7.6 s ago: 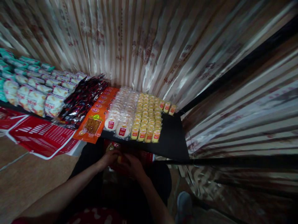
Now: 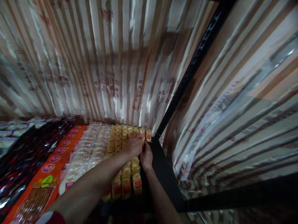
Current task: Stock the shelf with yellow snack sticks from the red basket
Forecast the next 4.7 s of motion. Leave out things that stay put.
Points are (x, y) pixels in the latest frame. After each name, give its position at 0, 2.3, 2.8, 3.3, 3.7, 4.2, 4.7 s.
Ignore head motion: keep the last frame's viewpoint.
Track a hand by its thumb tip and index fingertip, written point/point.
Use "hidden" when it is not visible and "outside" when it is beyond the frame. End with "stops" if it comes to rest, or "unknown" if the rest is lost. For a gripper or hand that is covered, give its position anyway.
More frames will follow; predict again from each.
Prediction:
yellow snack packet with red label: (142, 144) (136, 142) stops
yellow snack packet with red label: hidden hidden hidden hidden outside outside (145, 193)

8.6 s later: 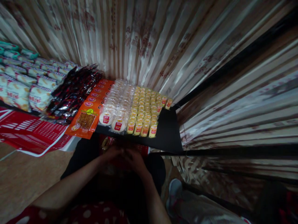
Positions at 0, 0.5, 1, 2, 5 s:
yellow snack packet with red label: hidden (125, 152) (137, 156) (169, 128) (159, 113)
left hand: (124, 152)/(124, 152) (125, 146)/(124, 154) (135, 149)/(131, 154) (168, 127)/(171, 123) unknown
right hand: (127, 158)/(124, 151) (129, 159)/(127, 150) (145, 150)/(141, 146) (169, 130)/(169, 127) unknown

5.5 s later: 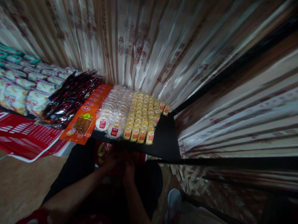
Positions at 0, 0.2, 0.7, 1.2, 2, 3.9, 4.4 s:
yellow snack packet with red label: hidden (122, 159) (120, 157) (145, 147) (157, 125) stops
right hand: (125, 161)/(125, 155) (128, 162)/(129, 157) (121, 171)/(122, 160) (149, 157)/(151, 150) (159, 129)/(160, 126) unknown

